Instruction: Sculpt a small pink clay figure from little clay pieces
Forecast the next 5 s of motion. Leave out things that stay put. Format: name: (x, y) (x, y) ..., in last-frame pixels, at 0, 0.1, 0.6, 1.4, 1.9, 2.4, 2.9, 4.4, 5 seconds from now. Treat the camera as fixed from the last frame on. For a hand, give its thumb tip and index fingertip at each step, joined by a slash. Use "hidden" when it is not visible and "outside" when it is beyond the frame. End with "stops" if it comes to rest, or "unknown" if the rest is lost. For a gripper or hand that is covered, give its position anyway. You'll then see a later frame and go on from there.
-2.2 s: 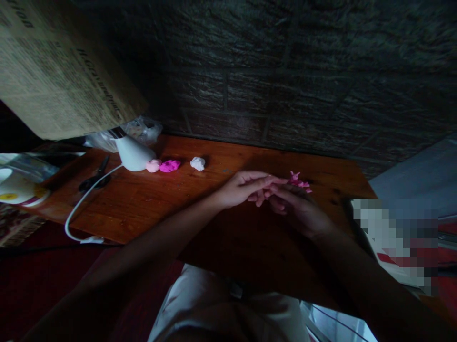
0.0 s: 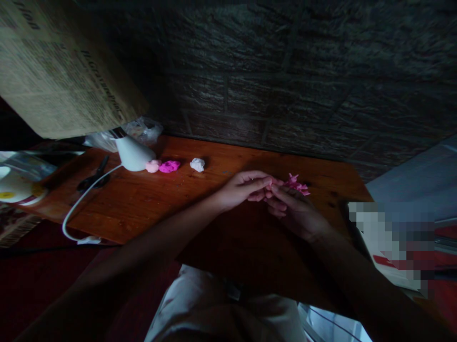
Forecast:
thin pink clay strip: (270, 183) (269, 182) (271, 182) (260, 174) (261, 171) (266, 175) (268, 181) stops
tiny pink clay ball: (265, 200) (265, 200) (265, 200) (265, 200) (265, 200) hidden hidden (257, 208) (257, 208)
left hand: (273, 180)/(279, 184) (272, 179)/(279, 184) (274, 182)/(282, 184) (270, 179)/(266, 180) (269, 174)/(265, 178) (266, 171)/(276, 174) (271, 181)/(279, 175) (272, 186)/(274, 173) (273, 186)/(272, 172)
right hand: (270, 187)/(267, 191) (270, 187)/(267, 189) (271, 186)/(268, 188) (273, 185)/(272, 189) (266, 200)/(262, 196) (265, 199)/(259, 197) (264, 198)/(256, 197) (272, 187)/(270, 193) (271, 188)/(269, 188)

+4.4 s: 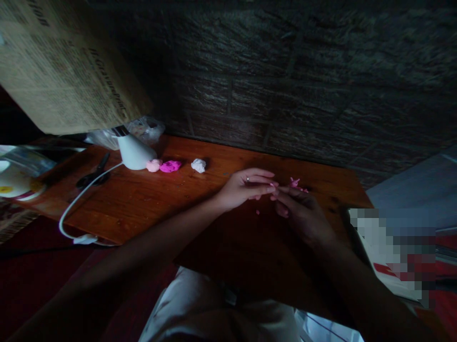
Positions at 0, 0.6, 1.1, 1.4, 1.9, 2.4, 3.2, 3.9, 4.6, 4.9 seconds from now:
thin pink clay strip: (273, 185) (272, 183) (270, 182) (267, 180) (268, 177) (267, 179) (269, 181) (270, 193) (272, 189) (274, 186)
left hand: (273, 190)/(275, 177) (274, 190)/(273, 175) (272, 187)/(272, 173) (271, 187)/(270, 176) (269, 184)/(270, 172) (270, 183)/(268, 175) (268, 182)/(271, 176) (274, 192)/(277, 189) (272, 188)/(275, 186) (271, 188)/(273, 185)
right hand: (273, 191)/(270, 197) (271, 192)/(269, 192) (273, 189)/(272, 189) (274, 188)/(273, 190) (268, 193)/(263, 194) (257, 215)/(251, 216) (260, 208)/(256, 206) (274, 190)/(270, 195) (275, 187)/(273, 194) (277, 186)/(275, 191)

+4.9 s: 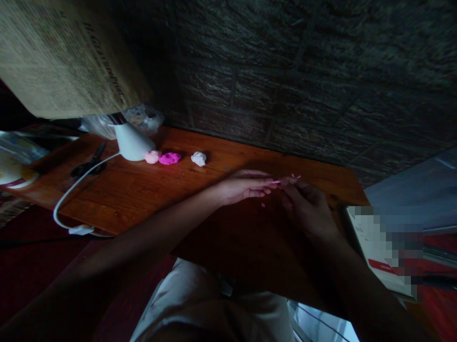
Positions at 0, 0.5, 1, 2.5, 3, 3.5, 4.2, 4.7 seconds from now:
right hand: (279, 181)/(277, 187) (275, 182)/(272, 185) (273, 185)/(270, 187) (273, 186)/(270, 191) (272, 186)/(269, 193) stops

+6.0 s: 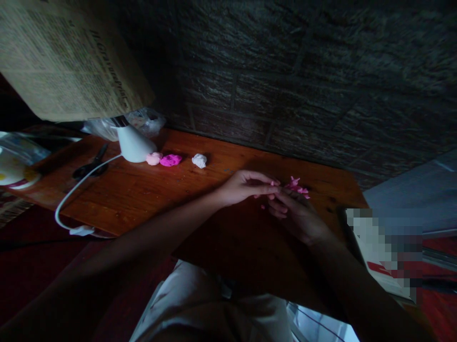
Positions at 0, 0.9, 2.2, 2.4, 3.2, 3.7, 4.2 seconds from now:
thin pink clay strip: (273, 183) (269, 180) (270, 175) (270, 173) (260, 172) (256, 166) (262, 175)
tiny pink clay ball: (263, 207) (263, 207) (263, 207) (263, 207) (263, 207) (253, 209) (260, 195)
left hand: (277, 191)/(277, 187) (278, 187)/(274, 189) (273, 177)/(276, 177) (272, 175)/(276, 173) (264, 169)/(264, 171) (260, 164)/(259, 166) (267, 174)/(265, 176)
right hand: (274, 190)/(270, 194) (273, 189)/(270, 192) (275, 187)/(269, 190) (265, 205)/(260, 199) (262, 207)/(257, 206) (255, 211)/(251, 211) (262, 201)/(256, 196)

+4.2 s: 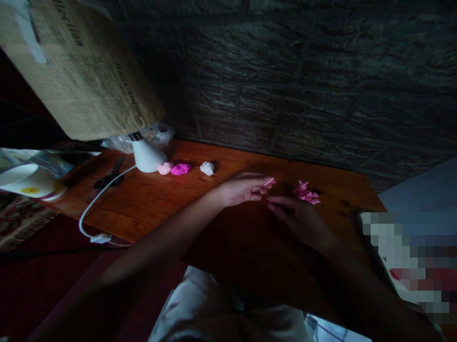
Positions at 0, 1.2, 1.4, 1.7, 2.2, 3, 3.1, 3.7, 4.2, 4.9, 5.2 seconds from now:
thin pink clay strip: (269, 181) (266, 205) stops
tiny pink clay ball: (268, 201) (280, 188) (280, 189) (281, 189) (285, 188) (282, 188) (283, 186) (268, 174) (277, 184) (281, 188) (273, 185)
left hand: (274, 179)/(272, 182) (277, 192)/(276, 191) (277, 193)/(279, 190) (276, 192)/(278, 193) (277, 193)/(279, 191) (277, 192)/(279, 188) (277, 193)/(279, 186) (265, 178)/(269, 175) (277, 185)/(277, 183) (279, 193)/(278, 192) (273, 188)/(273, 188)
right hand: (271, 206)/(264, 202) (280, 192)/(272, 189) (279, 191)/(270, 190) (279, 191)/(271, 189) (279, 193)/(274, 192) (280, 192)/(274, 190) (280, 193)/(273, 191) (282, 191)/(279, 197) (283, 189)/(279, 194) (280, 189)/(276, 195) (279, 192)/(275, 195)

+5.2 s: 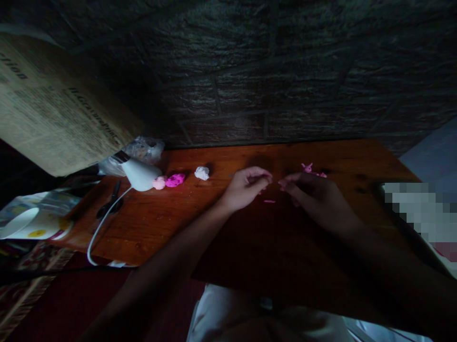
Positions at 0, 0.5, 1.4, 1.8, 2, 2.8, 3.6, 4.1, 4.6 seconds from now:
tiny pink clay ball: (271, 178) (274, 179) (281, 182) (282, 184) (282, 184) (282, 186) (278, 195) stops
left hand: (273, 180)/(274, 180) (277, 177)/(272, 174) (287, 187)/(277, 179) (285, 192)/(285, 179) (285, 190)/(284, 176) (279, 190)/(285, 173) (276, 196)/(276, 188) (278, 211)/(278, 201) (273, 203)/(274, 203)
right hand: (279, 183)/(278, 187) (284, 189)/(276, 190) (282, 183)/(279, 191) (282, 185)/(284, 190) (282, 184)/(284, 188) (281, 186)/(283, 186) (284, 187)/(290, 192) (285, 184)/(283, 184) (281, 184)/(280, 183)

